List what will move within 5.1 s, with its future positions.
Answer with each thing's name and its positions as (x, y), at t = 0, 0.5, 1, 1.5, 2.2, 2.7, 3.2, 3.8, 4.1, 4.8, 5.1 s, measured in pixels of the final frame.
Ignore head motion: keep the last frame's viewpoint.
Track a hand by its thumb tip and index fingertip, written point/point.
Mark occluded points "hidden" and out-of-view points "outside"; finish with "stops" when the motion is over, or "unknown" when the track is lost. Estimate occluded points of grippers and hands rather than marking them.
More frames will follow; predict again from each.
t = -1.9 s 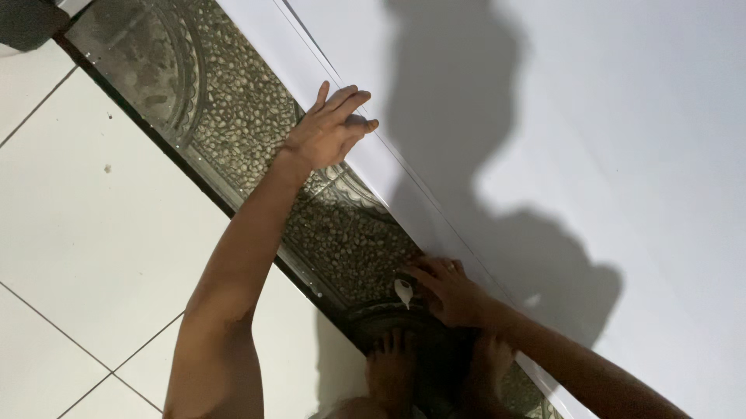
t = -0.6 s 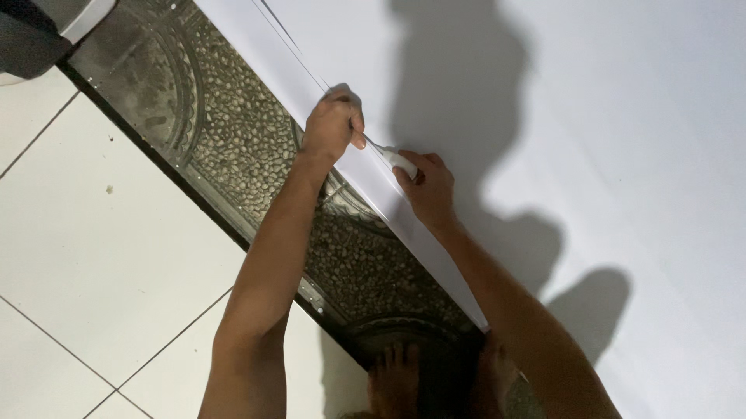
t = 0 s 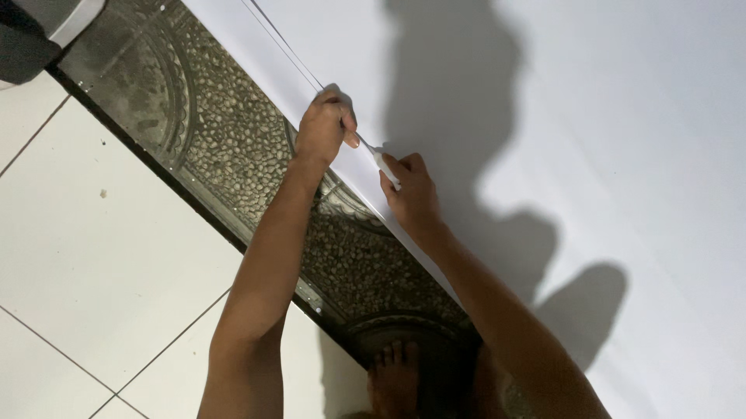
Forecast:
small white glue bottle: (388, 170) (397, 180) (457, 242) (510, 285) (532, 284) (527, 273) (432, 312) (420, 309) stops
left hand: (352, 127)/(355, 133) (353, 125)/(359, 130) (340, 124)/(358, 132) (348, 119)/(357, 128) (344, 116)/(355, 127) (343, 112)/(356, 124) (347, 130)/(350, 110) (342, 119)/(358, 119) (344, 124)/(356, 119) (342, 125)/(353, 118) (361, 132)/(356, 127)
right hand: (383, 173)/(386, 157) (394, 180)/(397, 169) (453, 248)/(451, 226) (499, 284)/(498, 267) (523, 284)/(517, 273) (543, 278)/(513, 268) (443, 313)/(426, 302) (428, 297)/(424, 260) (436, 295)/(435, 253) (395, 253)/(403, 208) (360, 216)/(368, 169)

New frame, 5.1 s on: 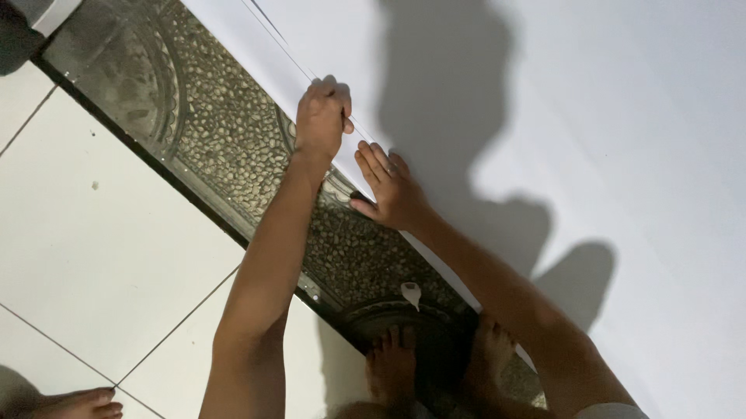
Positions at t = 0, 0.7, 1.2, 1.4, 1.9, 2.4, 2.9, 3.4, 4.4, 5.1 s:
left hand: (351, 118)/(345, 113) (355, 152)/(358, 127) (391, 166)/(361, 131) (390, 163)/(362, 127) (419, 219)/(417, 198) (424, 226)/(428, 202) (432, 242)/(441, 222) (431, 243)/(441, 223) (433, 240)/(442, 225) (414, 221)/(416, 204)
right hand: (351, 202)/(357, 154) (348, 198)/(354, 151) (386, 235)/(388, 190) (418, 267)/(417, 224) (421, 277)/(424, 233) (437, 297)/(442, 250) (452, 307)/(455, 261) (462, 315)/(466, 269) (453, 310)/(458, 265) (418, 295)/(404, 285)

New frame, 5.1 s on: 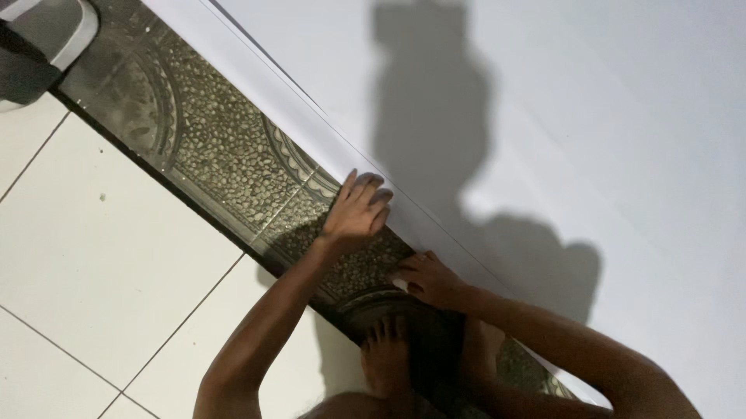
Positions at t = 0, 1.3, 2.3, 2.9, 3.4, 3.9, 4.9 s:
small white glue bottle: (400, 283) (381, 160) (234, 73) (219, 76) (231, 87) (223, 88) (263, 174)
pair of black and grey slide sandals: (33, 49) (33, 49) (33, 49) (27, 44) outside outside outside
left hand: (393, 210)/(393, 194) (338, 168)/(324, 132) (221, 58)/(206, 23) (88, 41)/(64, 10) outside outside (312, 114)/(302, 94)
right hand: (406, 284)/(391, 275) (376, 169)/(375, 157) (226, 79)/(227, 67) (209, 81)/(215, 72) (225, 95)/(226, 83) (213, 93)/(216, 78) (326, 187)/(313, 165)

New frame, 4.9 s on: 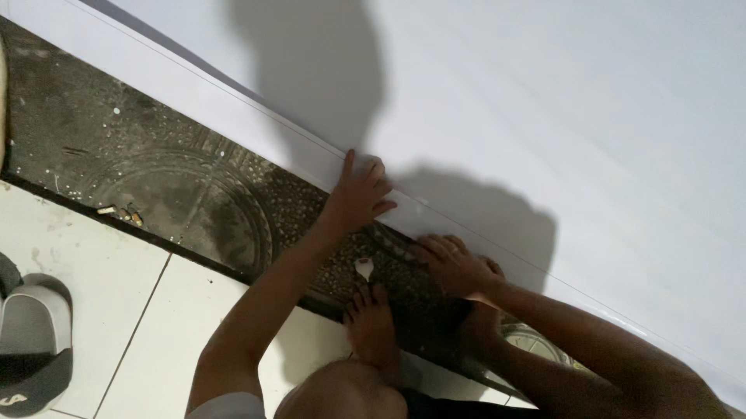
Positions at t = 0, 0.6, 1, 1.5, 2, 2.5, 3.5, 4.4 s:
small white glue bottle: (364, 268) (364, 268) (364, 268) (364, 268) (364, 268) (364, 268) (364, 267) (295, 116)
left hand: (400, 203)/(386, 187) (336, 170)/(343, 137) (331, 169)/(339, 140) (329, 165)/(336, 140) (258, 124)/(249, 105) (255, 125)/(251, 103) (250, 123)/(243, 111) (253, 100)/(245, 106)
right hand: (428, 266)/(412, 250) (365, 241)/(352, 207) (355, 237)/(341, 202) (330, 221)/(314, 188) (326, 221)/(313, 187) (261, 193)/(239, 152) (375, 269)/(354, 262) (297, 119)/(301, 107)

